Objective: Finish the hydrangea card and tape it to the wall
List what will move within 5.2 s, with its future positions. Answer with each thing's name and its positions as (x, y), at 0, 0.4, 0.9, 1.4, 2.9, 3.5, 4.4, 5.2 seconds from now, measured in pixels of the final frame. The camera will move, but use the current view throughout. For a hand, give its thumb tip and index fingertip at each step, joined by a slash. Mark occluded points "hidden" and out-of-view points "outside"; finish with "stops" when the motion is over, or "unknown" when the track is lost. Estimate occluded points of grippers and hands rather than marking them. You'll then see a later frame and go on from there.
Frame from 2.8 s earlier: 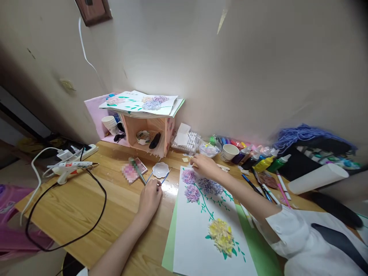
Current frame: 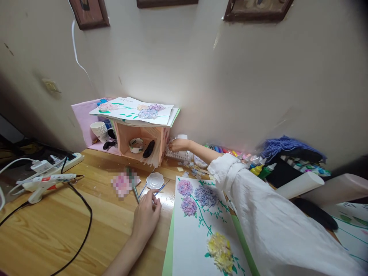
hydrangea card: (207, 230) (207, 230) (207, 230) (207, 230) (246, 236) (240, 240) (227, 224) (227, 224)
white dual-tip marker pen: hidden (194, 170) outside outside outside (241, 250) (235, 249) (237, 253)
left hand: (158, 199)/(159, 193) (171, 206)/(171, 194) outside (173, 242)/(169, 237) (214, 234)/(207, 234) (211, 259)/(204, 245) (209, 263)/(209, 250) (207, 261)/(207, 250)
right hand: (170, 152)/(168, 149) (201, 158)/(196, 161) outside outside/(262, 274) (283, 266)/(292, 274) (230, 239)/(224, 228) (215, 237)/(216, 237) (216, 241)/(218, 242)

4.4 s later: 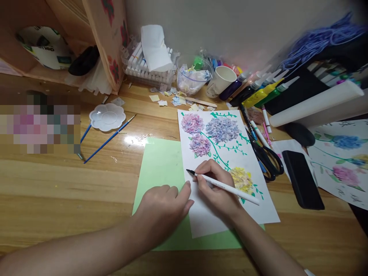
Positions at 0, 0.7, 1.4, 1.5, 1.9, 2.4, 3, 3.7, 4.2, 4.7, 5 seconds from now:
white dual-tip marker pen: (223, 186) (225, 190) (227, 194) (230, 191) (232, 189) (228, 192) (233, 193) (237, 195) (236, 198) (236, 201) (239, 202)
left hand: (188, 201)/(188, 187) (185, 200)/(186, 190) (185, 200)/(185, 194) (185, 200)/(185, 194) (185, 200)/(184, 195) (184, 200)/(184, 196) (185, 199)/(185, 195) stops
right hand: (197, 176)/(199, 176) (199, 180)/(201, 182) (199, 186)/(202, 189) (200, 182)/(204, 184) (199, 175)/(204, 176) (201, 179)/(205, 181) (203, 179)/(207, 182) (205, 179)/(210, 183) (205, 181)/(209, 184) (206, 183)/(210, 187) (207, 184)/(214, 189)

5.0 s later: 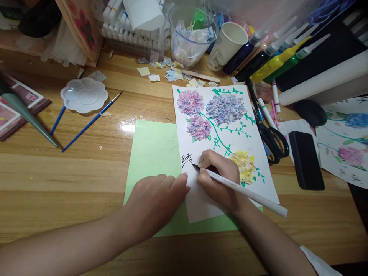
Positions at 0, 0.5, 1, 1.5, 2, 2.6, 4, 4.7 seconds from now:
white dual-tip marker pen: (240, 189) (237, 187) (237, 190) (255, 205) (229, 197) (229, 207) (235, 208) (240, 221)
left hand: (181, 187)/(181, 180) (182, 186)/(182, 180) (179, 186)/(181, 180) (188, 231)/(201, 216) (194, 237)/(194, 212) (195, 236)/(186, 217) (195, 237)/(194, 213) (196, 237)/(184, 221)
right hand: (205, 171)/(212, 175) (201, 169)/(208, 172) (199, 173)/(204, 178) (215, 176)/(220, 171) (195, 184)/(198, 184) (196, 189)/(199, 194) (202, 185)/(207, 191) (205, 190)/(212, 204)

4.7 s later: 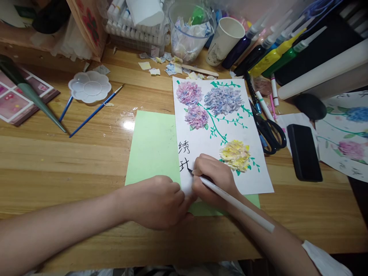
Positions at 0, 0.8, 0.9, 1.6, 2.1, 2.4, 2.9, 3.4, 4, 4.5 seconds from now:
hydrangea card: (218, 133) (218, 133) (218, 133) (218, 133) (218, 134) (213, 126) stops
white dual-tip marker pen: (231, 199) (232, 193) (229, 196) (236, 188) (241, 170) (233, 159) (228, 197) (229, 204) (235, 207) (233, 212)
left hand: (191, 217)/(181, 204) (191, 216)/(186, 201) (191, 215)/(187, 200) (191, 217)/(194, 198) (182, 214)/(195, 205) (193, 221)/(196, 198) (191, 210)/(184, 193) (190, 212)/(177, 199) (189, 212)/(181, 195) (183, 208)/(175, 202)
right hand: (200, 174)/(206, 185) (201, 171)/(204, 178) (202, 171)/(205, 181) (203, 167)/(206, 172) (206, 156)/(210, 159) (200, 152)/(204, 151) (197, 184)/(201, 189) (200, 180)/(202, 188) (200, 182)/(205, 192) (196, 189)/(204, 201)

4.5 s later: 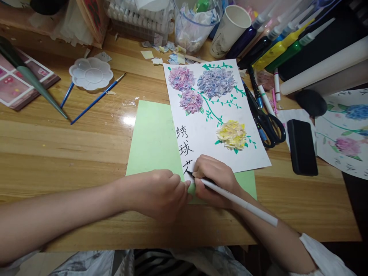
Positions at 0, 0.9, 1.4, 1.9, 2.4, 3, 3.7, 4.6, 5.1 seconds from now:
white dual-tip marker pen: (232, 197) (237, 193) (241, 195) (250, 189) (249, 170) (223, 170) (220, 197) (203, 155) (306, 153)
small white pen cap: hidden hidden hidden hidden hidden hidden hidden (173, 178) (149, 198)
left hand: (183, 195)/(175, 190) (186, 196)/(176, 190) (185, 194)/(175, 192) (188, 195)/(180, 189) (191, 198)/(177, 193) (162, 138)/(172, 124) (173, 173)/(168, 176) (187, 183)/(173, 196) (156, 209)/(133, 229)
right hand: (196, 177)/(204, 188) (202, 173)/(207, 182) (202, 177)/(211, 186) (208, 176)/(219, 182) (210, 162)/(218, 166) (204, 160)/(197, 148) (200, 193)/(193, 194) (208, 170)/(225, 114) (269, 128)/(251, 117)

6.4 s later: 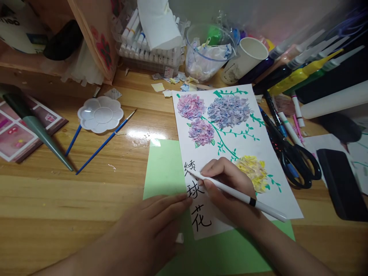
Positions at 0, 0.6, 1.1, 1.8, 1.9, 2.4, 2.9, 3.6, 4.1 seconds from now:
white dual-tip marker pen: (237, 195) (252, 194) (246, 195) (254, 209) (254, 209) (250, 213) (285, 227) (264, 254) outside
small white pen cap: (179, 238) (179, 238) (179, 238) (179, 238) (179, 238) (179, 238) (175, 236) (198, 231) outside
left hand: (180, 235)/(201, 205) (183, 238)/(193, 212) (179, 240)/(194, 208) (179, 239)/(200, 215) (179, 238)/(199, 214) (180, 239)/(202, 210) (176, 242)/(186, 226) (214, 251)/(197, 225) outside
right hand: (204, 180)/(207, 180) (217, 173)/(221, 175) (211, 176)/(215, 179) (212, 193)/(218, 198) (211, 191)/(217, 196) (208, 195)/(213, 199) (241, 191)/(238, 193) (260, 261)/(233, 249) outside

